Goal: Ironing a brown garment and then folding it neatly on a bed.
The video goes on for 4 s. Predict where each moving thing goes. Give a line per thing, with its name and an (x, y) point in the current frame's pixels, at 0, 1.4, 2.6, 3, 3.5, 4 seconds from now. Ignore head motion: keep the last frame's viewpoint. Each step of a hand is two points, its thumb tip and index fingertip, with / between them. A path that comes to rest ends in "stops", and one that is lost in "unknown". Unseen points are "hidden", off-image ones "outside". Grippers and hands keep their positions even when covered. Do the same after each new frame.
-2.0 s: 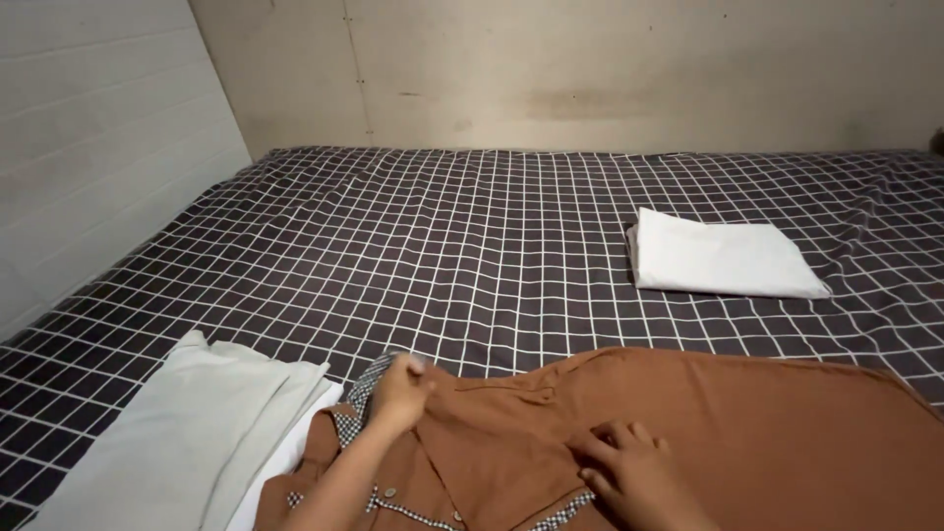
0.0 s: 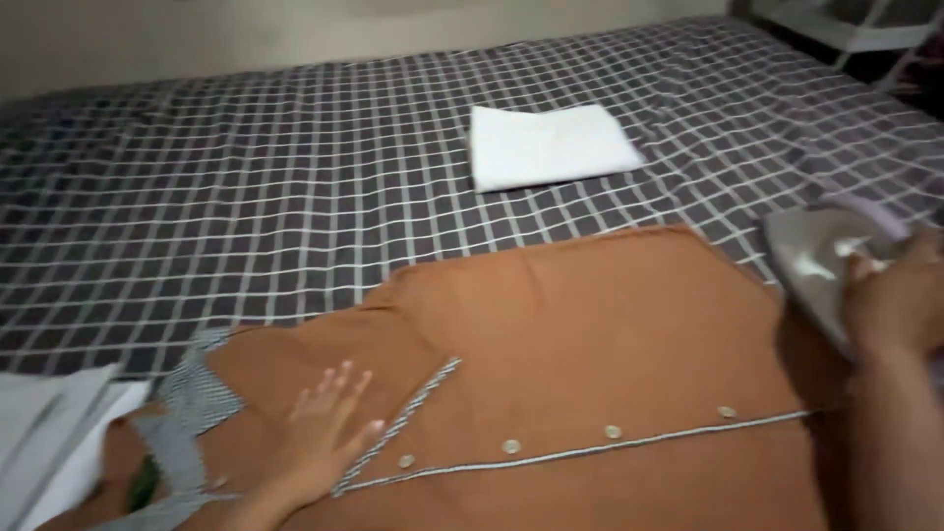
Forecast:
white and purple iron: (853, 280) (521, 377) (303, 388) (321, 431) (295, 371) (307, 365)
left hand: (376, 428)/(365, 369) (353, 434)/(343, 382) (213, 417)/(191, 387) (203, 431)/(194, 422) (207, 443)/(202, 430) (204, 449)/(202, 432)
right hand: (866, 262)/(912, 264) (540, 362)/(535, 318) (243, 373)/(295, 345) (268, 428)/(301, 371) (244, 362)/(297, 329) (253, 351)/(304, 320)

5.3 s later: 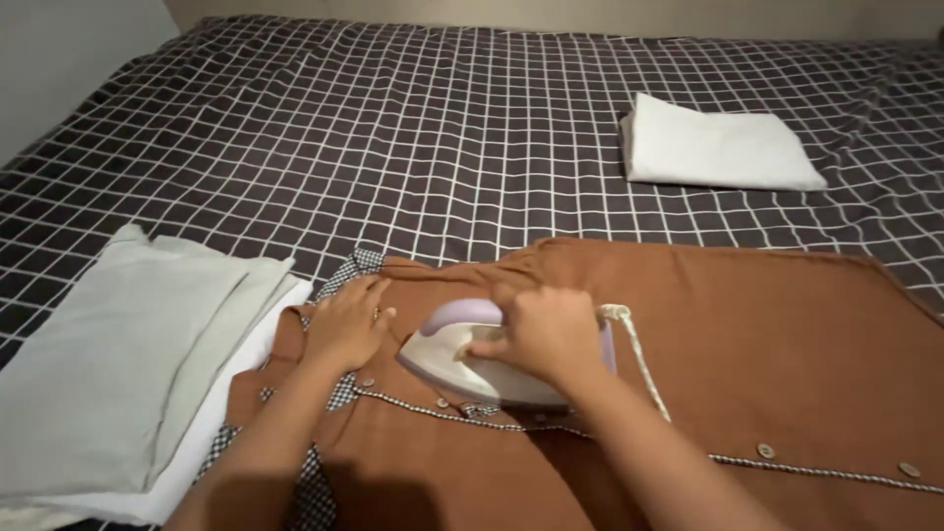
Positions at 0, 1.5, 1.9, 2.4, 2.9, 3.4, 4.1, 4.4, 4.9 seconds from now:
brown shirt with checkered trim: (590, 406) (590, 406) (590, 406) (590, 406) (590, 406) (590, 406) (590, 406) (616, 355) (559, 336)
white and purple iron: (501, 355) (646, 313) (683, 304) (931, 351) (701, 350) (893, 338) outside outside outside
left hand: (391, 313)/(384, 279) (411, 336)/(378, 276) (409, 343)/(378, 280) (407, 336)/(381, 278) (411, 331)/(384, 279) (401, 334)/(408, 306) (379, 298)/(383, 274) (390, 289)/(396, 278) (374, 270)/(378, 278)
right hand: (467, 355)/(497, 300) (625, 291)/(665, 270) (649, 280)/(702, 264) (927, 305)/outside (701, 339)/(740, 311) (864, 300)/(925, 294) outside (812, 310)/(827, 310) (534, 300)/(521, 289)

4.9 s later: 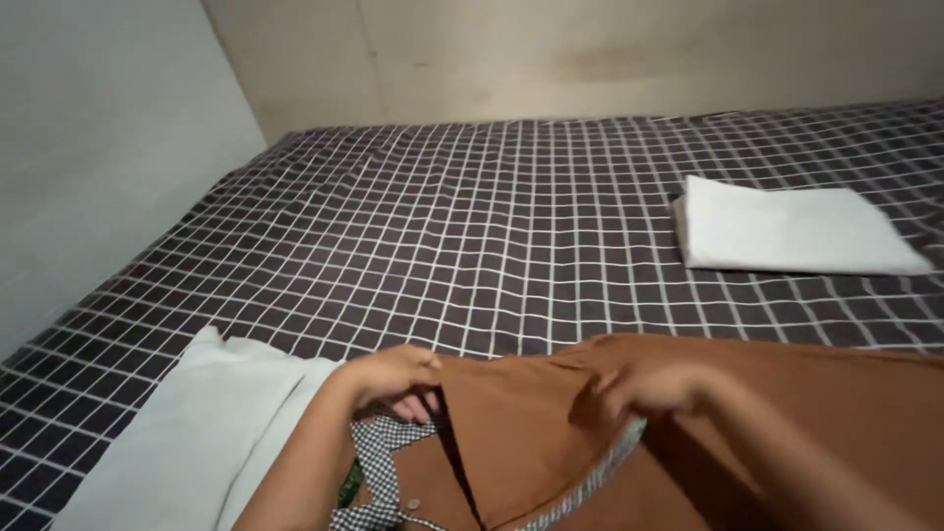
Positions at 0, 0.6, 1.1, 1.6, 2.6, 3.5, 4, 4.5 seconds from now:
brown shirt with checkered trim: (634, 442) (635, 437) (676, 464) (678, 458) (711, 403) (719, 502) (716, 498) (704, 411)
left hand: (438, 372)/(440, 380) (423, 383)/(420, 366) (426, 362)/(400, 341) (446, 312)/(444, 312) (658, 516)/(657, 441) outside/(334, 528) (329, 500)/(343, 489) (353, 340)/(368, 327)
right hand: (606, 410)/(590, 394) (740, 379)/(740, 362) (941, 413)/(928, 362) (928, 368)/outside (685, 502)/(680, 441) outside unknown

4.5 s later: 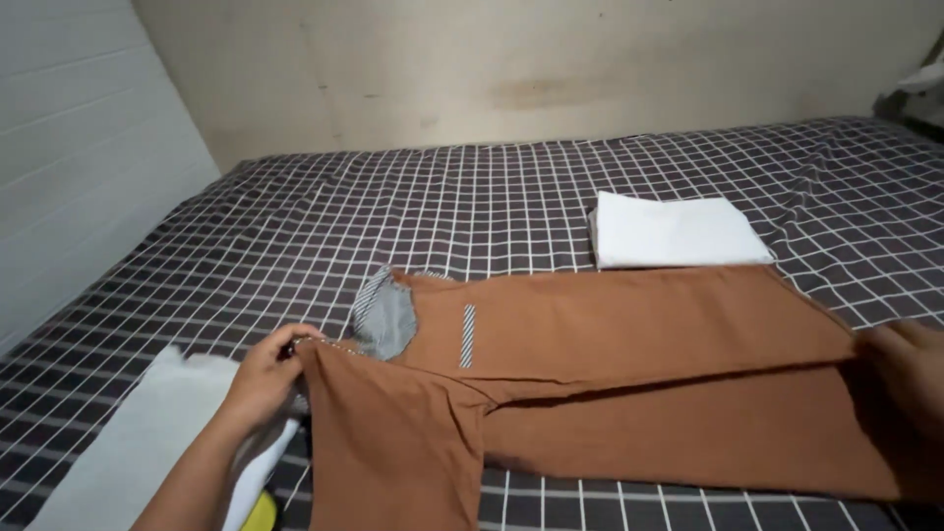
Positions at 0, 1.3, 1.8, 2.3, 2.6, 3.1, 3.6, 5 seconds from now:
brown shirt with checkered trim: (590, 383) (567, 331) (616, 311) (659, 418) (653, 400) (621, 388) (615, 240) (633, 402)
left hand: (311, 350)/(323, 338) (385, 255)/(387, 249) (289, 266)/(307, 250) (277, 320)/(287, 330) (330, 289)/(338, 307) (268, 276)/(260, 252) (217, 237)/(220, 228) (510, 439)/(502, 392)
right hand: (852, 371)/(856, 352) (773, 256)/(773, 255) unknown

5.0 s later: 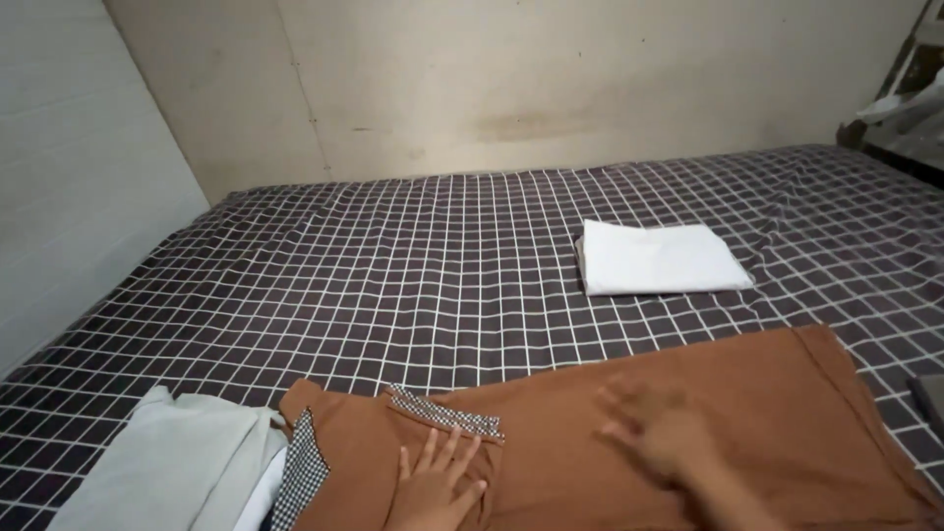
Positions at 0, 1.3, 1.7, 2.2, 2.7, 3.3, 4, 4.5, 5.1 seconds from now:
brown shirt with checkered trim: (605, 442) (565, 455) (604, 452) (694, 433) (683, 430) (711, 446) (719, 447) (724, 446) (629, 460)
left hand: (481, 488)/(474, 437) (312, 493)/(290, 460) (361, 427)/(353, 359) outside/(574, 412) (604, 528)/(617, 489) (604, 458)/(602, 447) (570, 454)/(538, 409) (577, 477)/(578, 425) (467, 474)/(473, 403)
right hand: (609, 431)/(611, 392) outside/(456, 473) (497, 469)/(493, 411) (722, 366)/(677, 352) (792, 362)/(758, 362) (811, 434)/(810, 389) (802, 438)/(794, 395) (755, 497)/(742, 442) (589, 436)/(601, 378)

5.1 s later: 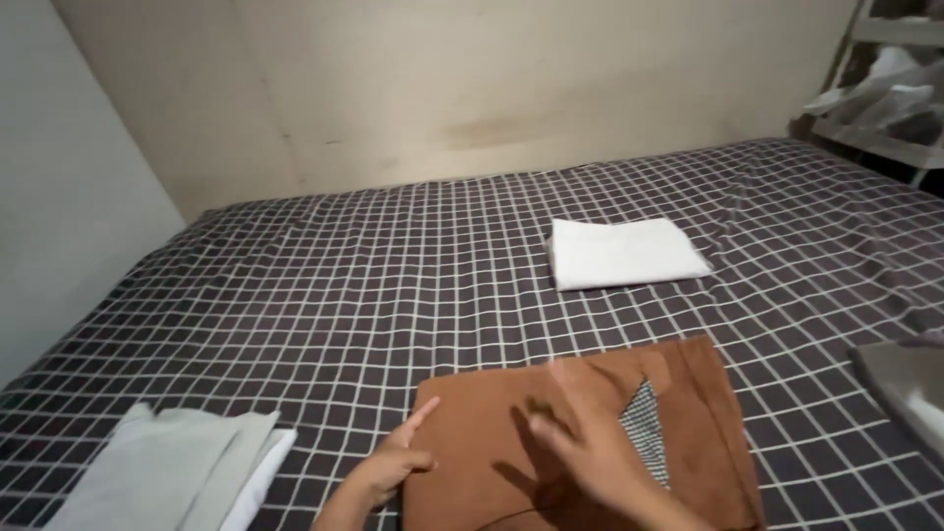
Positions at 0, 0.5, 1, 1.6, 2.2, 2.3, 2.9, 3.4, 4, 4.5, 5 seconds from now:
brown shirt with checkered trim: (583, 442) (575, 444) (624, 432) (663, 403) (674, 435) (674, 435) (674, 435) (677, 434) (594, 471) (618, 464) (628, 473)
left hand: (432, 464)/(439, 399) (429, 470)/(431, 400) (537, 374)/(513, 330) (763, 408)/(711, 342) (703, 523)/(707, 483) (690, 528)/(701, 498) (699, 390)/(703, 361) (690, 361)/(694, 350) (515, 421)/(516, 396) (510, 441)/(501, 389) (551, 448)/(526, 403)
right hand: (539, 419)/(552, 367) (521, 385)/(526, 368) (648, 409)/(612, 400) (772, 402)/(739, 393) (720, 451)/(714, 404) (706, 457)/(699, 410) (689, 492)/(700, 420) (696, 474)/(701, 409) (711, 437)/(731, 470) (680, 457)/(682, 434) (696, 450)/(716, 416)

